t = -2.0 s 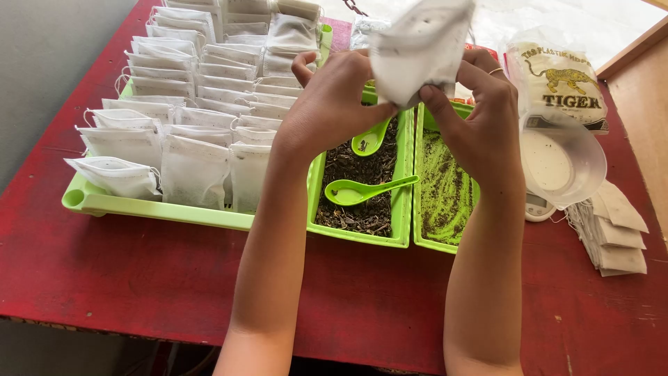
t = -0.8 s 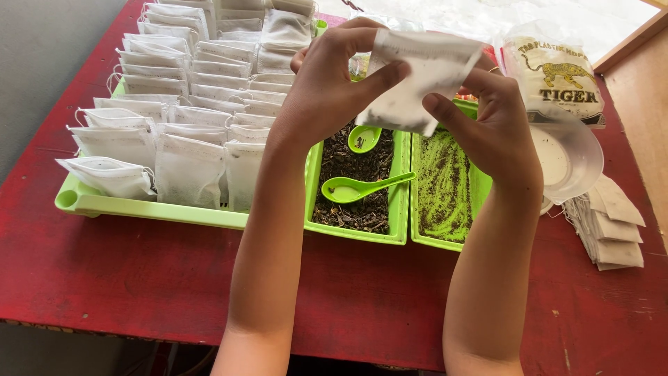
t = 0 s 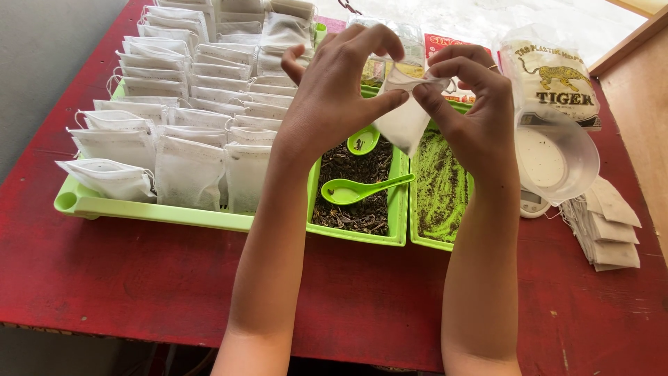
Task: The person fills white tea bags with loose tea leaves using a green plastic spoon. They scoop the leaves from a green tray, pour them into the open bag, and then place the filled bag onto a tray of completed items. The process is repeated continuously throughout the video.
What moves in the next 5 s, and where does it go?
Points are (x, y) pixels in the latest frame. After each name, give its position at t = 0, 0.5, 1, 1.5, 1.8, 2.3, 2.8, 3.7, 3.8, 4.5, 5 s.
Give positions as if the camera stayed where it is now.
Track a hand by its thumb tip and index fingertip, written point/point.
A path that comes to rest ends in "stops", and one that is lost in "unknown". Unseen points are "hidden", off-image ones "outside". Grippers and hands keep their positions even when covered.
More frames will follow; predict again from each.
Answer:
white drawstring tea bag: (407, 110) (400, 109) (397, 104) (385, 124) (384, 128) (396, 124) (373, 107) (373, 99) (371, 99) (362, 102) (356, 131)
green plastic spoon: (360, 190) (360, 190) (360, 190) (360, 190) (360, 190) (360, 190) (358, 190) (356, 187) (356, 187) (370, 169) (437, 116)
left hand: (405, 97)/(398, 63) (396, 81)/(393, 73) (410, 101)/(390, 73) (392, 95)/(381, 94) (406, 98)/(390, 97) (407, 150)/(408, 130) (367, 133)/(348, 114) (363, 120)/(351, 111) (362, 118)/(347, 111) (347, 118)/(345, 113) (334, 149)/(335, 136)
right hand: (417, 86)/(426, 80) (442, 73)/(417, 71) (413, 91)/(422, 83) (452, 113)/(439, 74) (401, 99)/(404, 96) (419, 111)/(429, 94) (389, 196)/(385, 183) (356, 169)/(369, 166) (355, 171)/(366, 169) (382, 129)/(389, 140) (488, 77)/(481, 95)

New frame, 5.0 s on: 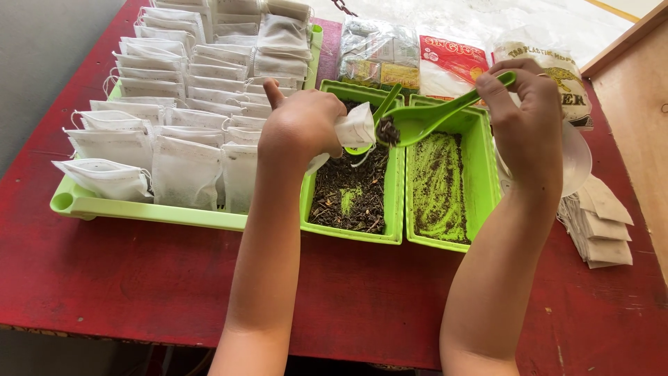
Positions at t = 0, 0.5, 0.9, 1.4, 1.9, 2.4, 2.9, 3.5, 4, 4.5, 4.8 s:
white drawstring tea bag: (353, 131) (372, 120) (357, 93) (341, 66) (381, 84) (405, 100) (411, 86) (416, 47) (427, 46) (423, 47) (427, 66)
green plastic spoon: (433, 115) (440, 75) (461, 51) (349, 173) (357, 192) stops
left hand: (331, 149)/(332, 135) (386, 134)/(358, 128) (371, 110)/(359, 102) (361, 72)/(342, 76) (402, 96)/(381, 92) (388, 81)/(384, 84) (400, 135)/(380, 112) (404, 122)/(377, 113) (417, 119)/(385, 111) (416, 115)/(383, 109) (416, 129)/(391, 119)
right hand: (482, 77)/(476, 95) (486, 61)/(478, 67) (528, 45)/(514, 57) (360, 148)/(369, 152) (404, 85)/(409, 70) (433, 73)/(432, 69) (456, 56)/(448, 66) (418, 91)/(413, 92) (413, 97)/(413, 97) (418, 100)/(414, 102) (430, 89)/(429, 81)

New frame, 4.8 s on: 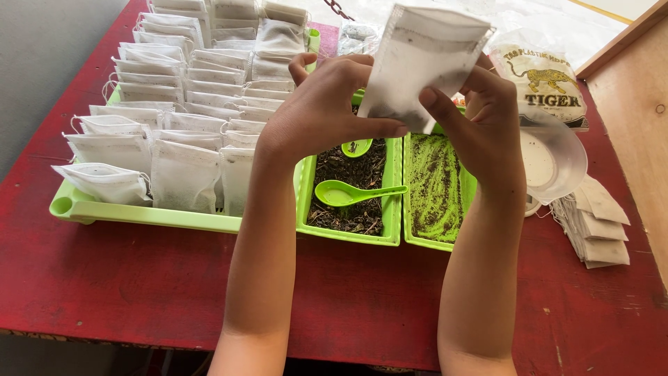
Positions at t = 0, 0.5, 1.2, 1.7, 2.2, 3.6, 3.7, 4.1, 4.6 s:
white drawstring tea bag: (420, 69) (421, 100) (403, 118) (377, 106) (372, 123) (381, 113) (381, 110) (378, 114) (389, 116)
left hand: (410, 131)/(386, 121) (406, 120)/(399, 109) (407, 105)/(400, 101) (376, 86)/(372, 91) (386, 109)/(381, 72) (374, 86)/(373, 91) (366, 84)/(368, 90) (372, 88)/(371, 96) (425, 155)/(416, 74)
right hand: (423, 91)/(422, 84) (435, 86)/(434, 73) (418, 91)/(420, 84) (455, 68)/(458, 52) (396, 104)/(400, 98) (413, 90)/(418, 86) (417, 92)/(421, 84) (403, 100)/(408, 93) (414, 95)/(417, 89)

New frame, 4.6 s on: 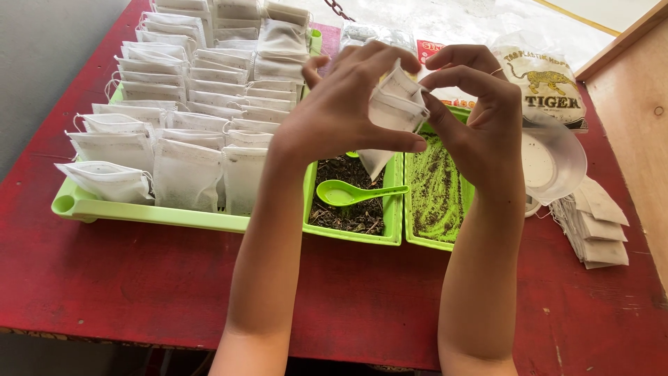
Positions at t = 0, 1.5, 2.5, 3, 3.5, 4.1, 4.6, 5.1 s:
white drawstring tea bag: (391, 115) (380, 88) (373, 95) (375, 97) (378, 100) (340, 124) (366, 135) (346, 128)
green plastic spoon: (356, 193) (336, 171) (382, 167) (387, 164) (390, 164) (434, 124) (423, 92) (437, 96)
left hand: (427, 154)/(419, 74) (377, 110)/(353, 102) (369, 116)/(356, 100) (369, 120)/(357, 106) (370, 121)/(363, 107) (324, 140)/(310, 135) (374, 147)/(342, 143) (356, 139)/(321, 134)
right hand: (417, 94)/(419, 88) (336, 159)/(376, 156) (388, 139)/(394, 150) (390, 140)/(404, 148) (394, 140)/(418, 151) (471, 88)/(467, 103) (451, 79)/(460, 86) (472, 67)/(478, 81)

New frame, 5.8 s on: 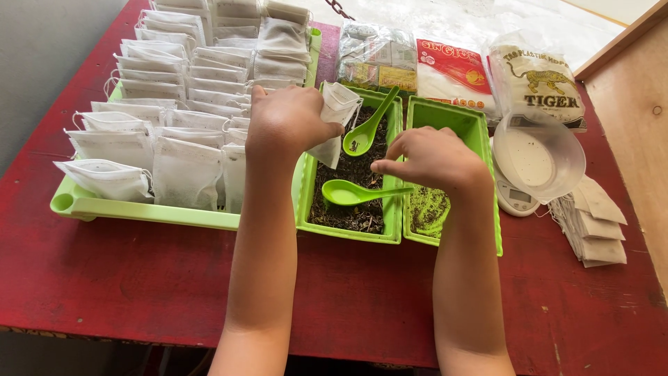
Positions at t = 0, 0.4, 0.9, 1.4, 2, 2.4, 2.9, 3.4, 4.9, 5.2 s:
white drawstring tea bag: (334, 120) (379, 103) (408, 76) (417, 41) (410, 47) (414, 47) (418, 60) (415, 68) (418, 81) (410, 75)
left hand: (341, 125)/(318, 126) (390, 131)/(367, 113) (382, 118)/(379, 108) (380, 83)/(371, 75) (406, 99)/(394, 93) (414, 104)/(390, 84) (390, 108)/(376, 111) (398, 107)/(387, 104) (407, 118)/(382, 122) (398, 101)/(390, 100)
right hand: (375, 165)/(385, 170) (383, 102)/(381, 96) (428, 74)/(426, 44) (416, 87)/(422, 69) (410, 83)/(410, 74) (418, 87)/(417, 74) (419, 87)/(419, 69) (417, 81)/(419, 72) (407, 100)/(417, 73) (412, 90)/(407, 97)

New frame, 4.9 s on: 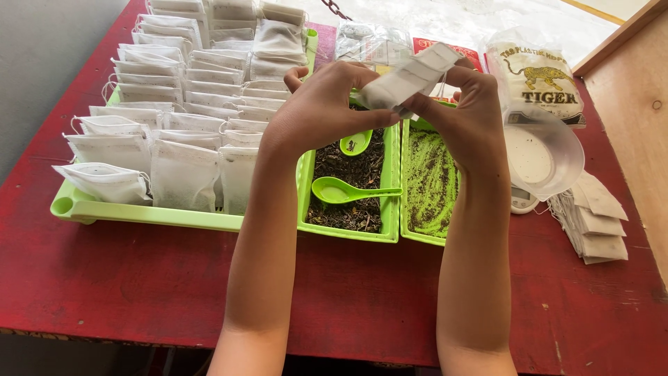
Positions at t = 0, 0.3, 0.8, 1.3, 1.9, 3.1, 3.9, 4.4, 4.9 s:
white drawstring tea bag: (409, 79) (401, 73) (400, 83) (383, 97) (435, 85) (556, 127) (552, 120) (544, 121) (540, 123)
left hand: (399, 116)/(374, 120) (390, 100)/(382, 98) (382, 110)/(377, 94) (366, 84)/(359, 84) (410, 74)/(410, 76) (526, 109)/(536, 111) (512, 111)/(524, 112) (516, 105)/(523, 101) (525, 101)/(529, 98)
right hand: (398, 98)/(408, 71) (403, 88)/(399, 95) (393, 103)/(392, 91) (409, 89)/(411, 85) (460, 84)/(466, 82) (578, 133)/(581, 133) (595, 148)/(590, 145) (577, 125)/(573, 123) (567, 118)/(565, 117)

